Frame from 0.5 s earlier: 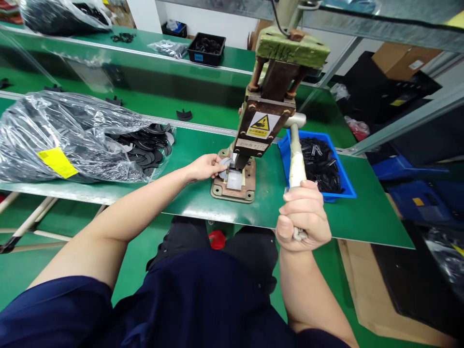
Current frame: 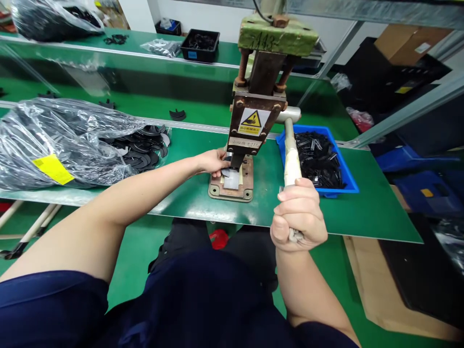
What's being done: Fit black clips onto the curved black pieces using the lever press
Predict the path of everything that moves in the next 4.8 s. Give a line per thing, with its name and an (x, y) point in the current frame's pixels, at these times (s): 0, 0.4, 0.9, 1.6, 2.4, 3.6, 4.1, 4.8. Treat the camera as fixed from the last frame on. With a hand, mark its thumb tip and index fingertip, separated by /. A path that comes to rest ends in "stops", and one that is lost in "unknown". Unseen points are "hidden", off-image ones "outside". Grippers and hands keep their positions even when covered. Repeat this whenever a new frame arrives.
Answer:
tape-wrapped press lever: (292, 169) (289, 167) (285, 165) (281, 167) (278, 166) hidden (375, 97) (375, 97)
curved black piece: hidden hidden hidden (217, 161) (229, 160) (235, 168) (246, 193) (250, 195)
small black clip: (229, 159) (231, 168) (230, 169) (230, 169) (230, 169) (229, 168) (241, 196) (245, 201)
left hand: (237, 167)/(229, 165) (235, 169)/(230, 167) (163, 140)/(170, 131) (217, 166)/(210, 169) (227, 164)/(222, 166) (224, 164)/(215, 171) (226, 192)/(218, 196) (231, 196)/(221, 200)

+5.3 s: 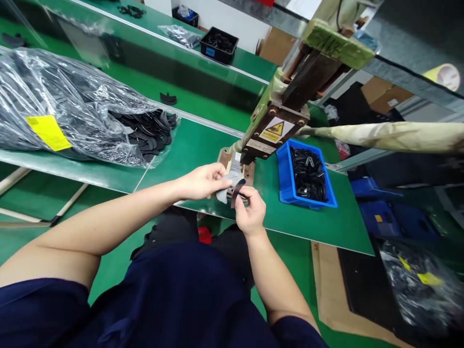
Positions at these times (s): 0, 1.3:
curved black piece: (237, 191) (217, 110)
left hand: (236, 182)/(225, 183) (217, 124)/(214, 126)
right hand: (235, 198)/(236, 192) (282, 210)/(281, 204)

